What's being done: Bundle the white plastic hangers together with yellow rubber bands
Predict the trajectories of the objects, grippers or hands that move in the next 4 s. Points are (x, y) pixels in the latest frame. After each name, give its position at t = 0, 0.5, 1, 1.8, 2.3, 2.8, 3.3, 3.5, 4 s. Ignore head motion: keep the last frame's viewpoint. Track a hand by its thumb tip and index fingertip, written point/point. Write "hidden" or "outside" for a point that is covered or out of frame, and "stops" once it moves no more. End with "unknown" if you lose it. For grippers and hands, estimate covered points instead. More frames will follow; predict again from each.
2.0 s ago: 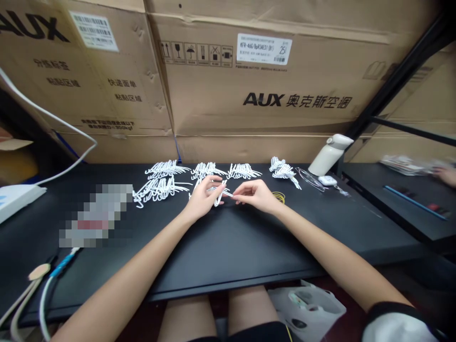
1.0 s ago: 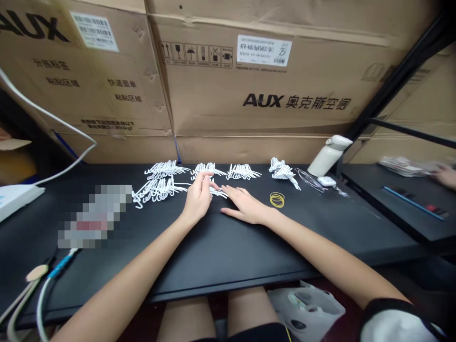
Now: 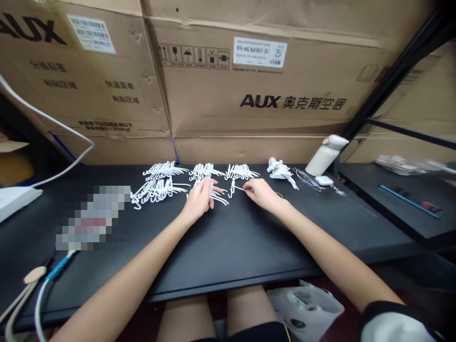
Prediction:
bunch of white plastic hangers: (213, 194) (215, 196) (216, 198) (217, 204) (218, 204) (217, 206) (216, 204) (217, 205) (220, 197)
small white plastic hanger: (234, 187) (227, 184) (221, 192) hidden hidden hidden hidden hidden hidden
left hand: (213, 180)/(217, 184) (212, 179)/(213, 187) (214, 182)/(215, 189) (218, 185)/(222, 188) (221, 187)/(223, 188) (222, 186)/(225, 186) (220, 184)/(223, 186) (220, 185)/(224, 188) (224, 183)/(225, 187)
right hand: (247, 190)/(242, 192) (242, 189)/(241, 190) (234, 198)/(233, 199) (230, 206)/(231, 207) (233, 204)/(233, 205) (230, 208)/(230, 208) (227, 211)/(227, 212) (226, 211)/(226, 213) (230, 201)/(231, 202)

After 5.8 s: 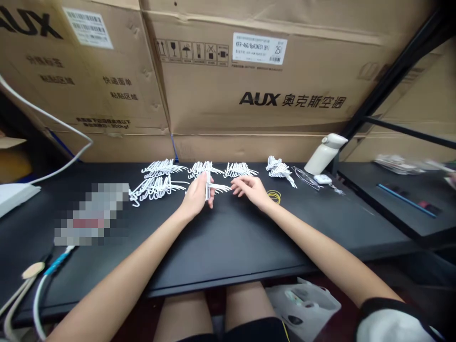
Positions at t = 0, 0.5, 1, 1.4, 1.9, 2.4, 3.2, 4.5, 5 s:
bunch of white plastic hangers: (209, 186) (194, 185) (200, 187) (205, 190) (213, 195) (219, 199) (220, 200) (220, 205) (218, 204)
small white plastic hanger: hidden hidden (233, 184) (233, 186) (229, 182) (223, 191) hidden hidden hidden
left hand: (209, 172)/(215, 184) (191, 164)/(200, 176) (196, 172)/(206, 183) (206, 174)/(213, 190) (214, 182)/(216, 193) (221, 188)/(221, 195) (220, 188)/(222, 184) (227, 190)/(228, 193) (225, 190)/(225, 191)
right hand: (232, 181)/(230, 186) (220, 209)/(216, 191) (241, 189)/(238, 190) (239, 189)/(240, 192) (238, 187)/(239, 191) (230, 196)/(230, 199) (223, 200)/(225, 202) (222, 207)/(221, 212) (220, 209)/(219, 210)

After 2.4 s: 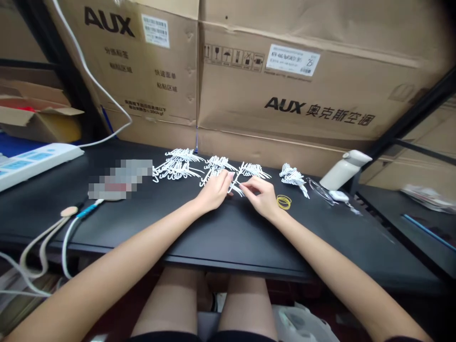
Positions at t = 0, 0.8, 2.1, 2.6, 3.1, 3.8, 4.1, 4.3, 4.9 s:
left hand: (235, 175)/(233, 184) (234, 176)/(236, 175) (240, 178)/(240, 184) (238, 179)/(237, 182) (241, 179)/(239, 183) (240, 178)/(237, 188) (239, 179)/(236, 188) (237, 178)/(234, 186) (236, 177)/(232, 186)
right hand: (242, 185)/(241, 190) (235, 188)/(235, 191) (233, 194)/(230, 200) (231, 195)/(229, 198) (233, 195)/(230, 198) (234, 194)/(231, 198) (235, 192)/(231, 198) stops

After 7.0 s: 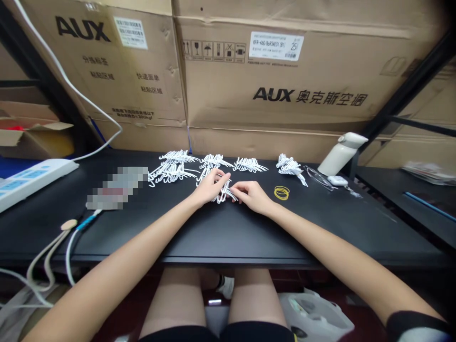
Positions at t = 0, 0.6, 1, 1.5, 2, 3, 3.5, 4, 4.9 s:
left hand: (231, 175)/(225, 178) (236, 176)/(229, 182) (238, 178)/(232, 186) (235, 175)/(235, 186) (237, 176)/(234, 186) (238, 188)/(237, 190) (238, 186)/(233, 188) unknown
right hand: (231, 190)/(233, 199) (227, 192)/(229, 200) (227, 191)/(231, 199) (228, 192)/(231, 200) (227, 192)/(230, 200) (236, 191)/(237, 194) (233, 190)/(236, 194) (233, 187)/(235, 191) (235, 183)/(237, 188)

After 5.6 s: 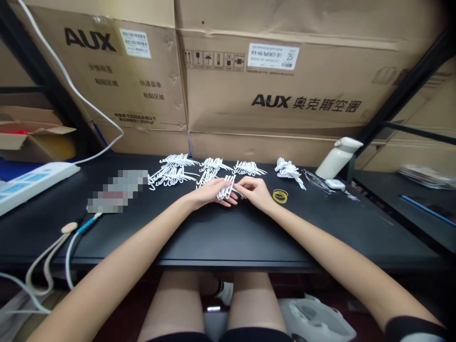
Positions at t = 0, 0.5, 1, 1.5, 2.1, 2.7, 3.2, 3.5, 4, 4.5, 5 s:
bunch of white plastic hangers: (227, 188) (228, 188) (228, 189) (229, 190) (211, 166) (211, 169) (217, 176) (222, 180) (225, 183) stops
small white plastic hanger: hidden hidden hidden hidden hidden (229, 180) (237, 182) (251, 161) (238, 171) (231, 181) hidden
left hand: (235, 182)/(235, 190) (236, 183)/(236, 189) (237, 183)/(237, 189) (237, 184)/(237, 190) (213, 159)/(214, 160) (211, 161)/(214, 162) (224, 167)/(224, 167) (229, 175)/(229, 175) (231, 179)/(230, 180) (233, 180)/(231, 181) (233, 178)/(234, 182)
right hand: (234, 187)/(235, 191) (234, 187)/(236, 192) (234, 185)/(237, 191) (234, 187)/(236, 192) (229, 193)/(230, 175) (235, 191)/(236, 186) (248, 186)/(242, 186) (259, 169)/(253, 168) (249, 175)/(242, 175) (242, 181)/(237, 183) (241, 181)/(238, 183)

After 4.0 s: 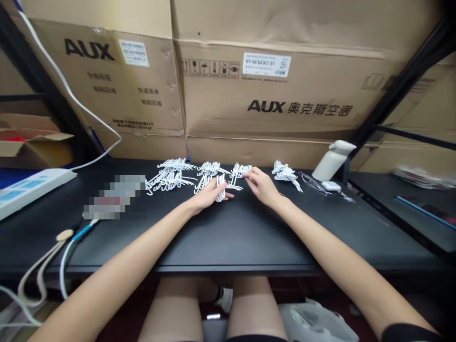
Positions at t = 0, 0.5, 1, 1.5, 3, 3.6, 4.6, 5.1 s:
bunch of white plastic hangers: (222, 187) (223, 188) (224, 189) (223, 191) (223, 196) (223, 197) (227, 209) (227, 208)
small white plastic hanger: (236, 175) (229, 185) hidden hidden hidden hidden hidden hidden
left hand: (229, 183)/(227, 184) (230, 184)/(229, 185) (230, 182)/(232, 186) (228, 184)/(233, 189) (235, 188)/(236, 194) (234, 188)/(233, 198) (237, 194)/(235, 210) (235, 193)/(234, 210)
right hand: (247, 179)/(239, 179) (239, 185)/(234, 187) (239, 185)/(235, 187) (236, 188)/(235, 190) (231, 197)/(230, 199) (229, 200)/(232, 204) (229, 190)/(228, 187) (232, 188)/(232, 190)

